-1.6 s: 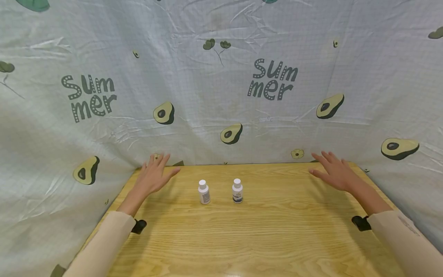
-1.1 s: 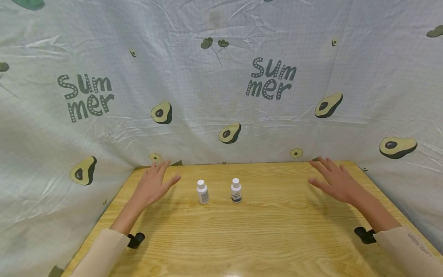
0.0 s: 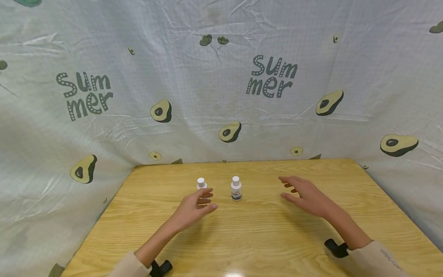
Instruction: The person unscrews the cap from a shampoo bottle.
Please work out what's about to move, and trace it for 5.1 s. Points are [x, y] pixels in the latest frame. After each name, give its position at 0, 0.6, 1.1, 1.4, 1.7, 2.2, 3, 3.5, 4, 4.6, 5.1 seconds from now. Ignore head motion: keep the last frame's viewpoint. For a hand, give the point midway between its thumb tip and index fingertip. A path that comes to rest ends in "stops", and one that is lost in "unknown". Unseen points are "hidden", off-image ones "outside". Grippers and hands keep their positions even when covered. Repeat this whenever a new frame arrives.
small white shampoo bottle with cap: [236, 189] [236, 189] [236, 189] [236, 188] [237, 189] [239, 193] [239, 201] stops
left hand: [212, 196] [227, 185] [235, 187] [236, 188] [236, 188] [239, 193] [240, 202] stops
right hand: [277, 186] [256, 182] [249, 180] [248, 180] [247, 180] [245, 182] [241, 193] stops

